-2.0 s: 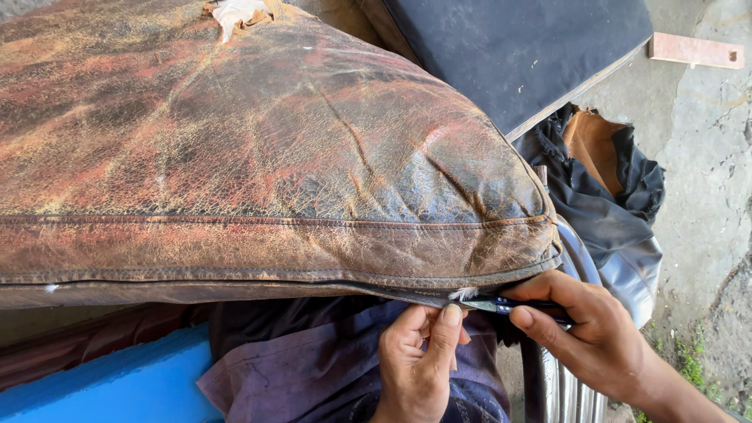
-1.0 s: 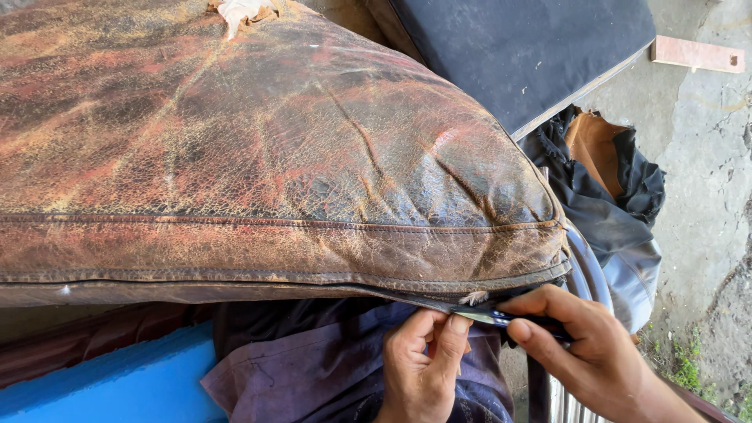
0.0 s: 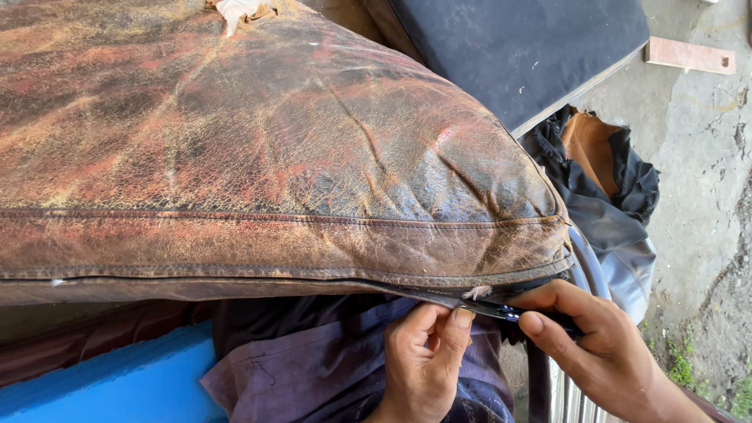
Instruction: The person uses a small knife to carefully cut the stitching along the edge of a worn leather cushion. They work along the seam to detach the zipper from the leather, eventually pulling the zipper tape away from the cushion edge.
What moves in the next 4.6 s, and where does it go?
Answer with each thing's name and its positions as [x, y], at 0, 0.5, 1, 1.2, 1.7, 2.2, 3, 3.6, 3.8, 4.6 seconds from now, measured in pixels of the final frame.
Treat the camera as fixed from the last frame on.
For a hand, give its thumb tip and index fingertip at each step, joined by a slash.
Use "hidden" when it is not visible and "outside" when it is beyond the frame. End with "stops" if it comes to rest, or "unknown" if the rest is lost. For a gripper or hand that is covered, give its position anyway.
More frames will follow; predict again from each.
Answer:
small blue-handled cutting tool: [515, 315] [504, 310] [506, 314] [501, 317] [491, 309] [507, 318] [485, 320] [477, 310] [477, 309] [484, 323]
black zipper tape: [503, 290] [498, 289] [503, 286] [505, 286] [500, 286] [507, 295] [491, 293] [486, 290] [491, 288] [503, 298]
left hand: [466, 310]/[465, 332] [459, 310]/[465, 324] [457, 313]/[457, 332] [459, 313]/[459, 327] [459, 314]/[464, 322] [461, 325]/[456, 346] [458, 325]/[463, 328] [459, 321]/[464, 325] [461, 320]/[464, 327] [462, 328]/[464, 331]
right hand: [530, 322]/[521, 312] [514, 313]/[505, 307] [515, 322]/[507, 309] [510, 330]/[507, 309] [498, 316]/[494, 303] [517, 319]/[517, 320] [490, 325]/[481, 304] [479, 314]/[477, 302] [477, 310]/[478, 300] [488, 330]/[488, 317]

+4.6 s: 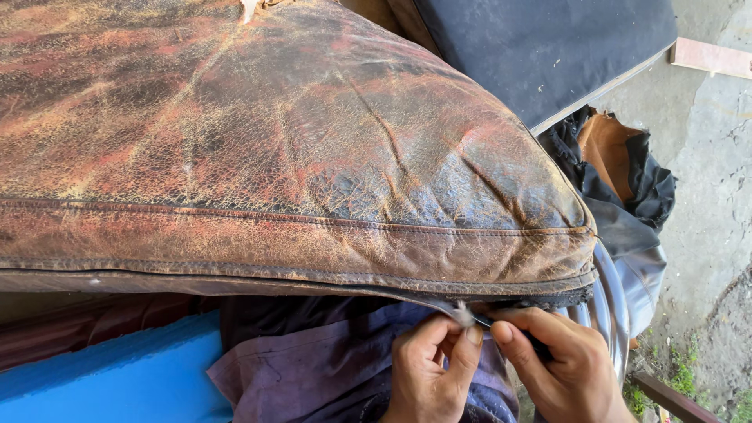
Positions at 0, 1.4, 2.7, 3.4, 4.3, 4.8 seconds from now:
small blue-handled cutting tool: [496, 325] [482, 310] [471, 314] [470, 312] stops
black zipper tape: [517, 301] [503, 289] stops
left hand: [475, 330]/[477, 333] [435, 307]/[441, 323] [433, 309]/[433, 328] [433, 312]/[433, 326] [432, 316]/[429, 332] [435, 318]/[430, 336]
right hand: [501, 333]/[501, 320] [485, 319]/[485, 304] [475, 324]/[474, 304] [472, 321]/[468, 300] [469, 318]/[469, 312] [464, 316]/[463, 306]

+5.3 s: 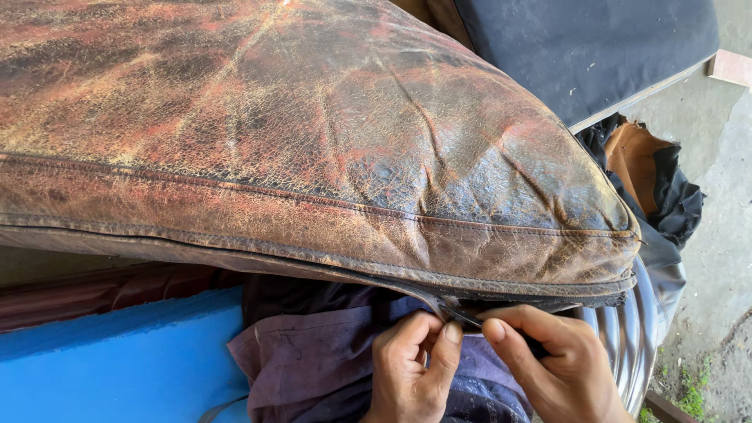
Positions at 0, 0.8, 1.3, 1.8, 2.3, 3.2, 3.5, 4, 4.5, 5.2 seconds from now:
worn brown leather cushion: [309, 130] [305, 131] [296, 133] [291, 135] [290, 139] [286, 139] [285, 140] [289, 115] [302, 130] [299, 136]
small blue-handled cutting tool: [485, 325] [502, 347] [475, 314] [461, 311] [481, 323] [474, 307] [470, 308] [475, 344] [527, 306] [473, 294]
black zipper tape: [531, 301] [537, 296] [523, 291] [521, 294] [521, 293] [532, 284] [535, 286] [588, 246] [563, 274] [550, 271]
left hand: [455, 324]/[449, 341] [444, 300]/[446, 312] [432, 303]/[428, 323] [429, 305]/[427, 323] [426, 305]/[427, 326] [426, 303]/[428, 324] [422, 308]/[425, 328] [415, 355]/[412, 375] [458, 270]/[459, 288] [438, 290]/[431, 319]
right hand: [492, 330]/[488, 321] [510, 350]/[503, 322] [483, 325]/[482, 306] [464, 317]/[465, 305] [495, 337]/[486, 301] [480, 319]/[475, 300] [474, 322]/[471, 302] [482, 354]/[475, 325] [528, 319]/[535, 288] [479, 306]/[479, 284]

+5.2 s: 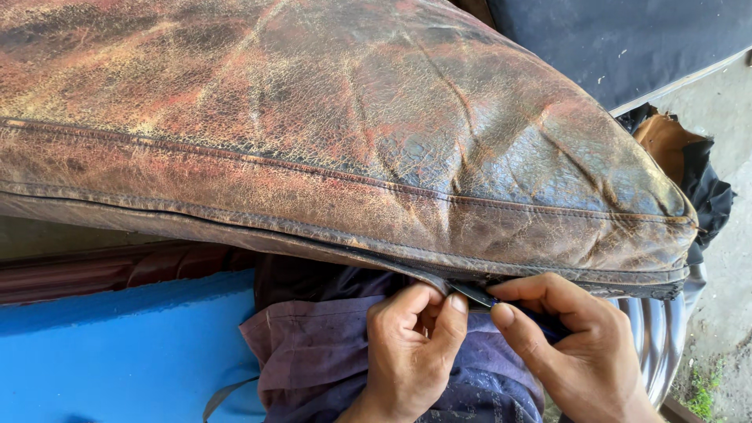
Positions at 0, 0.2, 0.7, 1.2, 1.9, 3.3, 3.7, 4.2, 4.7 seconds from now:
small blue-handled cutting tool: [496, 304] [495, 305] [493, 304] [496, 303] [481, 312] [473, 297] [474, 299] [467, 300] [458, 292]
black zipper tape: [582, 287] [580, 286] [580, 286] [581, 286] [585, 288] [574, 283] [569, 279] [564, 280] [561, 276]
left hand: [463, 297]/[453, 326] [461, 295]/[453, 325] [461, 300]/[455, 324] [463, 299]/[457, 323] [463, 305]/[462, 315] [454, 302]/[444, 326] [450, 299]/[441, 322] [447, 298]/[442, 314] [445, 296]/[438, 315]
right hand: [502, 317]/[502, 294] [502, 317]/[502, 299] [499, 312]/[500, 296] [504, 318]/[502, 297] [486, 322]/[482, 302] [478, 303]/[470, 293] [482, 309]/[478, 296] [475, 310]/[466, 291] [458, 302]/[465, 290]

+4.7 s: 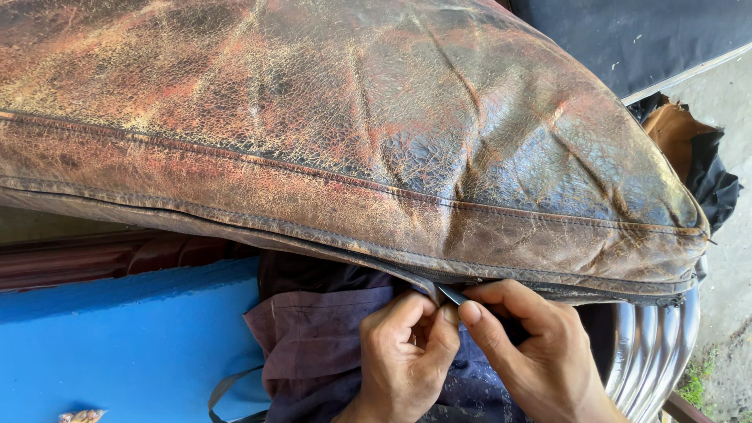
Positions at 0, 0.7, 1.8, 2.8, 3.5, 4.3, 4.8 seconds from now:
worn brown leather cushion: [335, 123] [332, 121] [339, 118] [381, 128] [380, 121] [389, 117] [396, 114]
small blue-handled cutting tool: [465, 302] [460, 299] [449, 299] [629, 369] [620, 354] [650, 327] [663, 319]
black zipper tape: [578, 294] [575, 291] [576, 296] [584, 343] [581, 331] [615, 323] [617, 320]
left hand: [452, 308]/[444, 327] [454, 307]/[443, 325] [448, 311]/[439, 327] [593, 401]/[567, 377] [598, 361]/[573, 383] [642, 355]/[582, 377] [643, 349]/[592, 369]
right hand: [465, 313]/[474, 300] [467, 313]/[471, 297] [459, 310]/[464, 304] [614, 385]/[609, 390] [623, 364]/[627, 345] [654, 337]/[652, 318] [667, 335]/[669, 312]

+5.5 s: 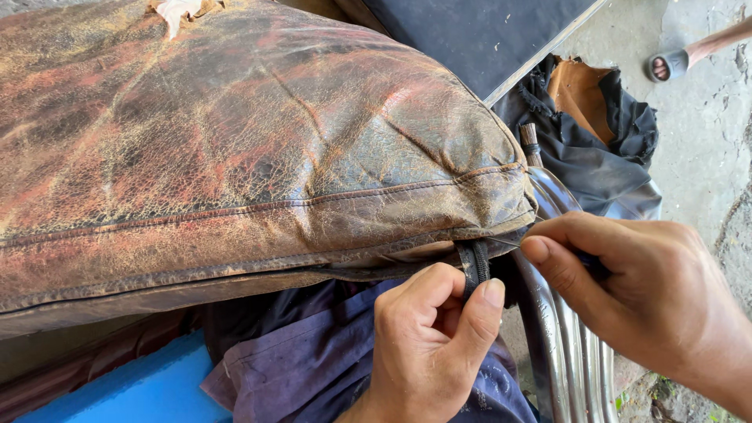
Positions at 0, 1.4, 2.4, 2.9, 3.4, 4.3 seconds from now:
worn brown leather cushion: [231, 159] [220, 172] [203, 165] [201, 164] [204, 160] [219, 151]
small blue-handled cutting tool: [526, 246] [505, 228] [516, 170] [478, 175] [453, 177] [455, 198]
black zipper tape: [472, 264] [469, 256] [448, 131] [424, 171] [405, 179] [323, 164]
left hand: [496, 287]/[470, 320] [461, 252]/[462, 275] [433, 173]/[425, 183] [430, 178]/[429, 172] [413, 182]/[421, 177] [387, 191]/[386, 190]
right hand: [535, 253]/[541, 244] [482, 237]/[485, 210] [543, 182]/[526, 156] [502, 205]/[493, 149] [487, 206]/[473, 156] [498, 206]/[498, 161]

